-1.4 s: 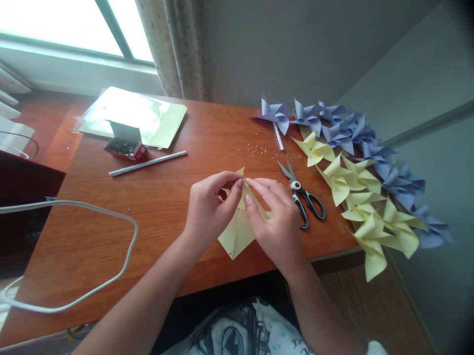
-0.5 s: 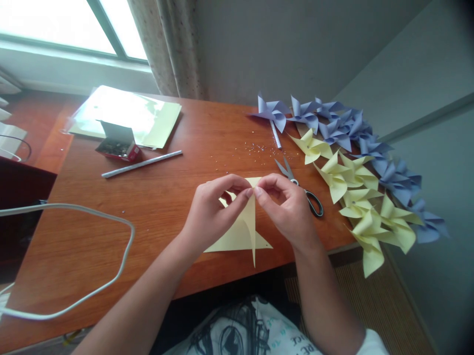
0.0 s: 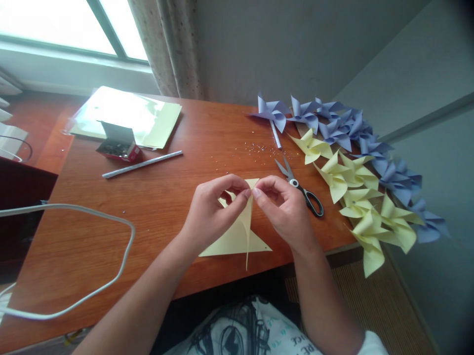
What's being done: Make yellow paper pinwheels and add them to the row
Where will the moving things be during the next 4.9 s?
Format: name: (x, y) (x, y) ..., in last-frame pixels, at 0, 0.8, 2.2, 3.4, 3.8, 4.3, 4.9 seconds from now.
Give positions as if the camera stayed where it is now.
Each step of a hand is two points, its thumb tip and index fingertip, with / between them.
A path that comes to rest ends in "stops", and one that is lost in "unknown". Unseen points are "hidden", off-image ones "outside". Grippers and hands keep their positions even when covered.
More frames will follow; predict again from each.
yellow paper square with diagonal cuts: (237, 227) (237, 226) (242, 223) (240, 223) (240, 223) (238, 224) (232, 218)
black and white handled scissors: (297, 188) (295, 191) (275, 204) (274, 205) (274, 204) (275, 196) (278, 161)
right hand: (257, 190)/(256, 193) (296, 205)/(301, 190) (277, 221)/(275, 192) (281, 220)/(275, 192) (281, 218)/(275, 192) (276, 209)/(276, 185) (285, 161)/(266, 171)

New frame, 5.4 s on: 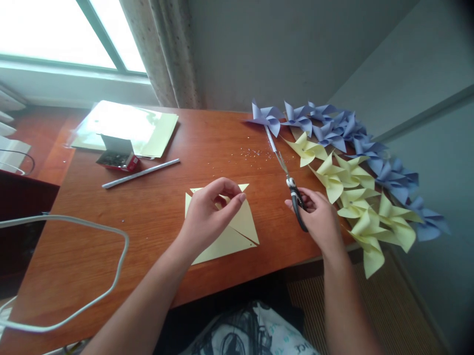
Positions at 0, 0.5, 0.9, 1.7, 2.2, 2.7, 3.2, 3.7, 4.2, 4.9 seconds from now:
yellow paper square with diagonal cuts: (224, 225) (224, 225) (224, 225) (224, 225) (229, 229) (230, 229) (228, 230) (231, 232) (236, 216) (240, 208)
left hand: (248, 195)/(242, 200) (245, 194)/(238, 199) (244, 196)/(241, 202) (244, 197)/(244, 201) (244, 198)/(245, 197) (246, 197)/(244, 200) (247, 198)/(246, 204) (248, 200)/(246, 207) (215, 175)/(213, 172) (217, 174)/(213, 171)
right hand: (286, 202)/(294, 191) (289, 203)/(299, 196) (294, 203)/(298, 195) (297, 200)/(298, 188) (252, 204)/(249, 204) (254, 207)/(250, 209) (252, 205)/(250, 206) (249, 201)/(250, 206) (263, 193)/(264, 197) (276, 177)/(271, 179)

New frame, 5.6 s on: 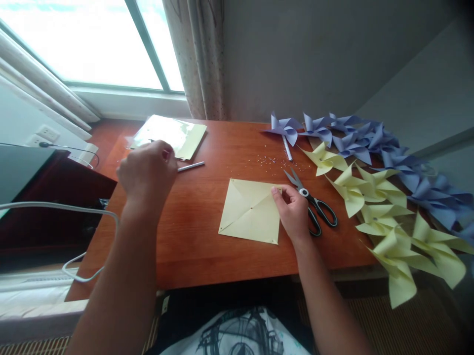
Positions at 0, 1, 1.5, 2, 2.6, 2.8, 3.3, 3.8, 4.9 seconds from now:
yellow paper square with diagonal cuts: (251, 209) (250, 212) (250, 213) (249, 213) (249, 214) (249, 214) (249, 215) (249, 214) (244, 192)
small metal thumbtack: hidden hidden hidden hidden (162, 153) (178, 156) (157, 158) (191, 160) hidden
left hand: (176, 154)/(172, 153) (158, 165)/(152, 165) unknown
right hand: (274, 189)/(273, 198) (272, 191)/(270, 198) (271, 192)/(269, 198) (270, 191)/(269, 198) (270, 192)/(268, 198) (270, 192)/(269, 198) (270, 193)/(269, 199) (270, 193)/(268, 195) (266, 170)/(269, 169)

